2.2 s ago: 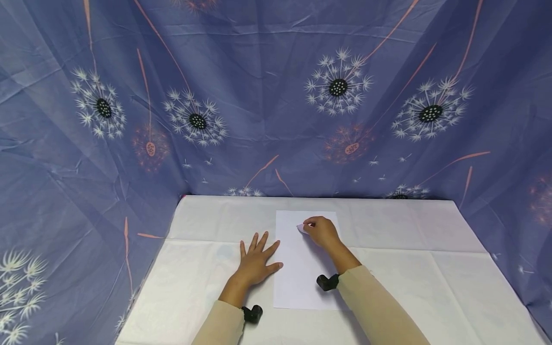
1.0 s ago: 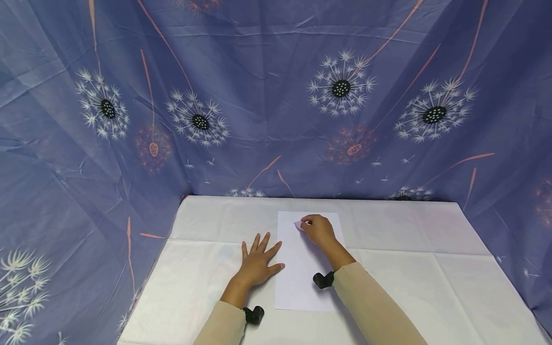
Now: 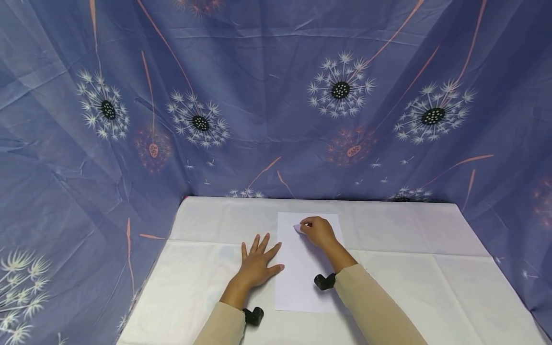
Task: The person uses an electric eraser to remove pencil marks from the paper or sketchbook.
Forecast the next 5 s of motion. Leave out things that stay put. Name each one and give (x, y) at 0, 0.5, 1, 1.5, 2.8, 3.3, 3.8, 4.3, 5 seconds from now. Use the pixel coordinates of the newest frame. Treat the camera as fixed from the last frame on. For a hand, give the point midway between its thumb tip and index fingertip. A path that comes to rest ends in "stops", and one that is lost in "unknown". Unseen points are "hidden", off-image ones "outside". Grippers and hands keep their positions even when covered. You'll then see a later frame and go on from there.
small lilac electric eraser: (300, 228) (304, 231) (300, 227) (301, 231) (316, 231) (323, 229) (332, 229) (344, 234) (357, 245)
right hand: (306, 226) (309, 228) (305, 225) (307, 228) (323, 228) (325, 230) (334, 230) (346, 234) (361, 245)

